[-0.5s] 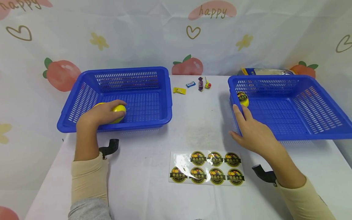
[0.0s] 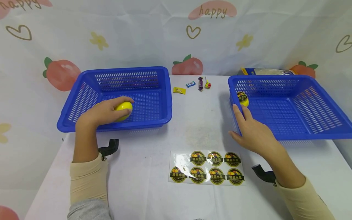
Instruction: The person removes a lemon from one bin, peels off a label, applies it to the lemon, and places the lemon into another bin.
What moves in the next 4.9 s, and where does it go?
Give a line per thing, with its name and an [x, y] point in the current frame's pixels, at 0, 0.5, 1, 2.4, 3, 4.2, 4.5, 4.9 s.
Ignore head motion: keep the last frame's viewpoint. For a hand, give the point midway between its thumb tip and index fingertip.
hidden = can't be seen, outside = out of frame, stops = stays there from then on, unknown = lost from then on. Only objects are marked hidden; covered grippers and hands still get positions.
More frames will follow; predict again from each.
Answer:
yellow lemon: [123, 111] [128, 107] [136, 105] [182, 123] [193, 129] stops
left hand: [130, 107] [134, 103] [141, 101] [184, 118] [198, 126] [189, 121] [190, 122] [192, 125]

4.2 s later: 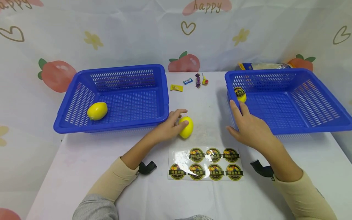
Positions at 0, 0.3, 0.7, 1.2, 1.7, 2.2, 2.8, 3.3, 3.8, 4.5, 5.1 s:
yellow lemon: [186, 127] [187, 127] [188, 127] [188, 127] [185, 126] [183, 125] [189, 123] [197, 121] stops
left hand: [186, 118] [188, 120] [189, 123] [188, 125] [187, 124] [186, 124] [192, 123] [200, 120] [199, 120] [193, 124] [191, 152]
right hand: [229, 115] [229, 115] [229, 114] [229, 115] [229, 115] [229, 114] [229, 115] [230, 115] [229, 115] [229, 115] [221, 124]

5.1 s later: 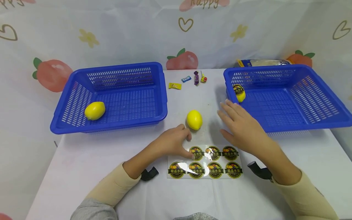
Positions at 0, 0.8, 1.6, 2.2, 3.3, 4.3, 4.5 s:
round black and gold sticker: [196, 153] [196, 153] [197, 153] [196, 153] [201, 141] [196, 116] [195, 116]
left hand: [190, 150] [194, 155] [194, 154] [194, 153] [198, 141] [190, 113] [190, 112]
right hand: [219, 123] [213, 152] [213, 153] [212, 152] [212, 151] [204, 123] [202, 121]

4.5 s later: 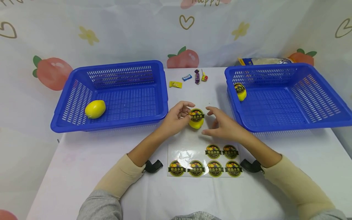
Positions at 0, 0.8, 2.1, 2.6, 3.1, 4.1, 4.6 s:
right hand: [203, 120] [195, 118] stops

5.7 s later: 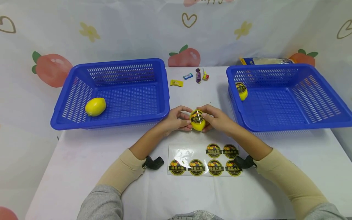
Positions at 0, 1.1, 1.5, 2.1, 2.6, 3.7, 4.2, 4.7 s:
yellow lemon: [198, 121] [199, 121] [203, 118] [232, 93] [259, 81] [258, 96] stops
round black and gold sticker: [197, 117] [199, 117] [203, 114] [235, 89] [261, 77] [259, 93] [259, 93] [257, 94]
left hand: [190, 117] [192, 117] [195, 115] [176, 103] [171, 100] [170, 103] stops
right hand: [198, 113] [196, 122] [200, 119] [229, 94] [256, 81] [258, 95] [258, 96] [260, 94]

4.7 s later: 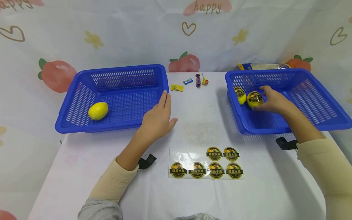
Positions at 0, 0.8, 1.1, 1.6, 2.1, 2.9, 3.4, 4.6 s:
yellow lemon: [98, 111] [98, 111] [98, 111] [98, 111] [100, 110] [100, 111] [104, 111] [118, 107]
left hand: [172, 107] [173, 105] [158, 96] [103, 92] [100, 106] [100, 107] [107, 108] [121, 100]
right hand: [258, 97] [234, 113] stops

